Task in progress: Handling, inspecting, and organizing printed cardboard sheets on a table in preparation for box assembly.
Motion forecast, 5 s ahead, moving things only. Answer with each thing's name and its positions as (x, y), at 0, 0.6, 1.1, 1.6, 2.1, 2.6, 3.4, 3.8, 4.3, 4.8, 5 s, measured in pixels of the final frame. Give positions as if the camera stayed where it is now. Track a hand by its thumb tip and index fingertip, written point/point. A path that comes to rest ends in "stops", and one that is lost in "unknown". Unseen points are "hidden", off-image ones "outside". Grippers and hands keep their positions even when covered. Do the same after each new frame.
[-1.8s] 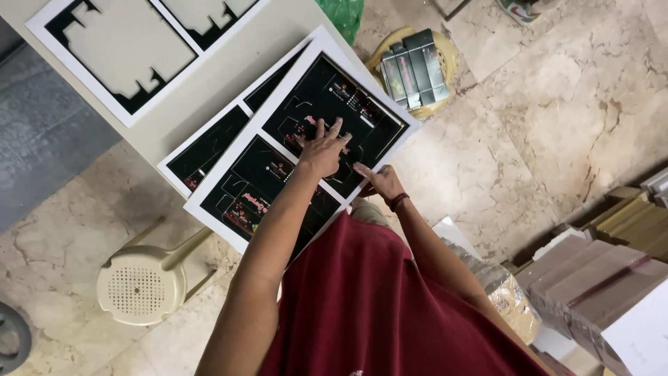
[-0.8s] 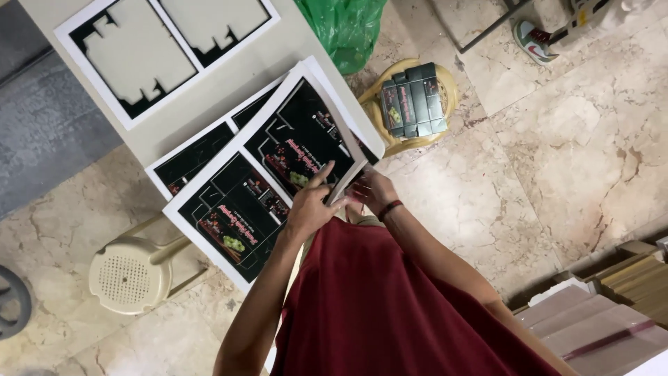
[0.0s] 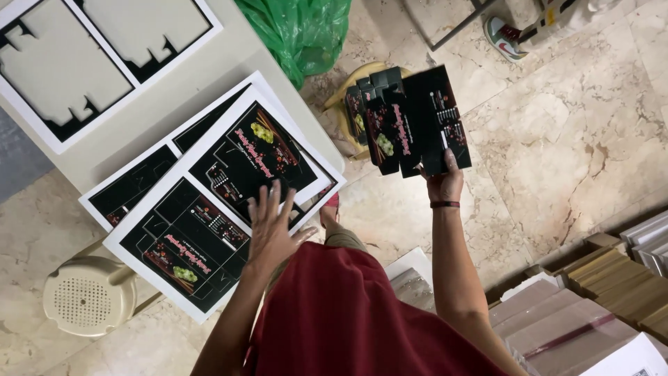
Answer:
stack of white-bordered die-cut sheets: (224, 198) (229, 196) (221, 212) (220, 204) (231, 193) (229, 196) (234, 200) (227, 203) (231, 202) (227, 205) (239, 195)
bunch of black printed box blanks: (415, 120) (379, 114) stops
bunch of black printed box blanks: (188, 242) (193, 237) (174, 251) (173, 241) (185, 230) (185, 233) (190, 234) (183, 237) (188, 239) (188, 242) (195, 234)
left hand: (316, 232)/(291, 190) (213, 286)/(171, 279) (164, 310)/(145, 304) (208, 245)/(163, 223) (224, 240)/(184, 218) (229, 272)/(240, 229) (215, 266)/(235, 235) (224, 269)/(237, 233) (209, 272)/(245, 257) (204, 281)/(232, 251) (213, 269)/(238, 247)
right hand: (447, 150)/(443, 150) (479, 168)/(470, 173) (272, 248)/(276, 244) (267, 236)/(270, 226) (274, 229)/(286, 219) (252, 251)/(254, 263) (227, 273)/(239, 287) (205, 277)/(220, 292) (213, 275)/(220, 295) (221, 274)/(235, 288) (223, 269)/(243, 272)

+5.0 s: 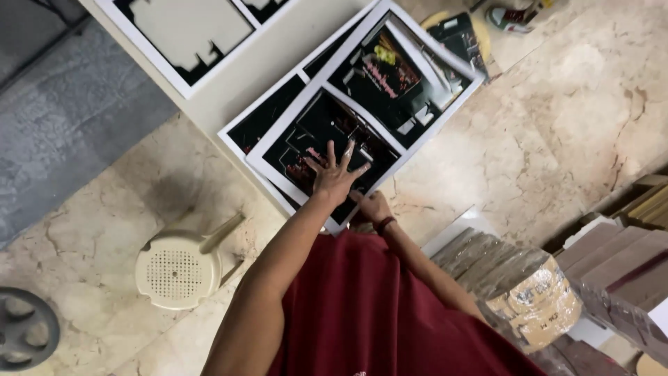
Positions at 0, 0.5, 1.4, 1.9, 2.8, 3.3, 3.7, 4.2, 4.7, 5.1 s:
stack of white-bordered die-cut sheets: (363, 115) (360, 118) (362, 113) (369, 116) (327, 30) (326, 34) (327, 46) (350, 133) (340, 134) (344, 137)
left hand: (344, 190)/(366, 166) (338, 184)/(365, 167) (364, 217)/(351, 177) (346, 210)/(350, 177) (266, 140)/(242, 107) (265, 130)/(246, 103) (262, 143)/(232, 103) (343, 223)/(323, 194) (282, 191)/(248, 197) (281, 195)/(252, 200)
right hand: (350, 192)/(360, 201) (363, 169)/(366, 189) (366, 179)/(369, 201) (457, 102)/(451, 92) outside outside outside (438, 133)/(434, 128) (428, 111)/(446, 75) (435, 112)/(446, 96)

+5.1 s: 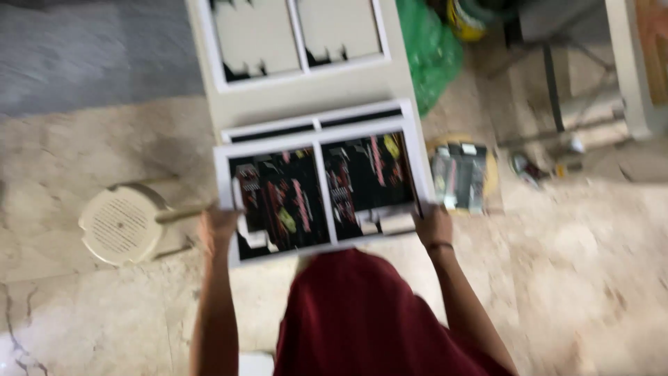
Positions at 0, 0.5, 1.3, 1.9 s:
stack of white-bordered die-cut sheets: (325, 190) (316, 116) (290, 10) (298, 24)
left hand: (242, 208)/(218, 198) (210, 125)/(188, 111) (235, 39)/(189, 4) (235, 78)/(255, 54)
right hand: (411, 212)/(427, 205) (420, 143)/(435, 136) (365, 38)/(387, 13) (379, 69)/(365, 59)

